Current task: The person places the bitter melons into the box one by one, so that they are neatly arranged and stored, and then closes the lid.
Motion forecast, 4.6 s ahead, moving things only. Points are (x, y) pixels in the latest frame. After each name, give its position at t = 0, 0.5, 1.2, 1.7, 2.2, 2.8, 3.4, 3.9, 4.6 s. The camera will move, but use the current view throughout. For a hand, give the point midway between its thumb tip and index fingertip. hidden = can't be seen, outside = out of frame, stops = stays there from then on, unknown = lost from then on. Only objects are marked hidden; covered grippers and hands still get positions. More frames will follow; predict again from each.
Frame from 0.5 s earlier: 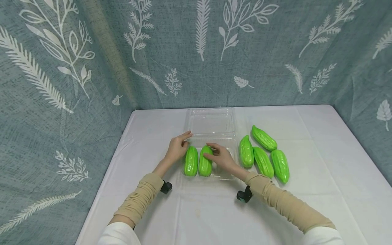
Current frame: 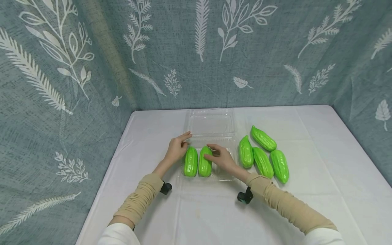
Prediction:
right hand: (198, 149) (201, 147) (205, 146) (210, 145) (214, 144) (225, 139) (242, 129) (260, 126) (268, 137)

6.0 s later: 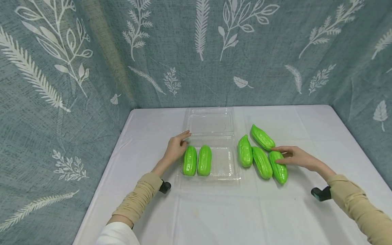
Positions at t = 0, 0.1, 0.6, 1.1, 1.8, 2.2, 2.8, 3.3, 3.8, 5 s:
green bitter melon: (279, 167) (279, 167) (279, 167) (279, 167) (279, 168) (281, 165) (281, 160) (283, 153) (287, 145) (276, 143)

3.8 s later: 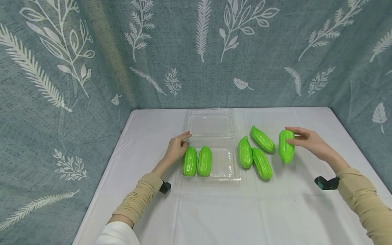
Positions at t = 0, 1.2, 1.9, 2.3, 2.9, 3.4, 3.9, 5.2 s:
green bitter melon: (287, 146) (276, 144) (267, 142) (259, 142) (249, 143) (242, 145) (233, 147) (218, 159)
right hand: (276, 134) (267, 131) (258, 129) (250, 129) (240, 131) (232, 133) (224, 134) (208, 146)

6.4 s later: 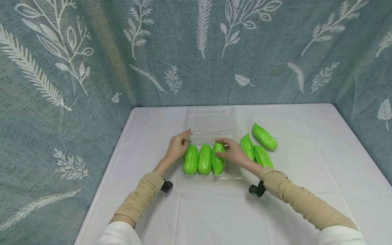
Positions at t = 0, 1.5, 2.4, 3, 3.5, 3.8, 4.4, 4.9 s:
right hand: (207, 146) (206, 146) (207, 144) (208, 144) (213, 144) (220, 139) (235, 133) (246, 128)

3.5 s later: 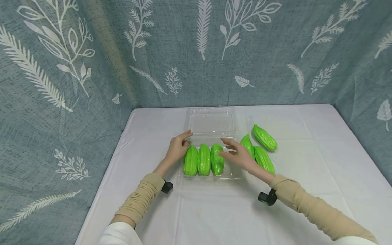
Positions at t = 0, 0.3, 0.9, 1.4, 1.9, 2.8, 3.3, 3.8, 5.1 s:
right hand: (213, 144) (220, 140) (235, 134) (246, 129) (254, 127) (262, 124) (256, 129) (255, 134) (255, 134)

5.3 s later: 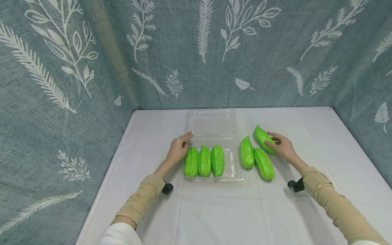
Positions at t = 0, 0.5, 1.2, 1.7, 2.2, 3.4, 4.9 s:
green bitter melon: (265, 140) (269, 138) (273, 132) (264, 132) (254, 135) (233, 151) (231, 160)
right hand: (256, 137) (261, 133) (267, 128) (259, 129) (248, 132) (228, 147) (223, 153)

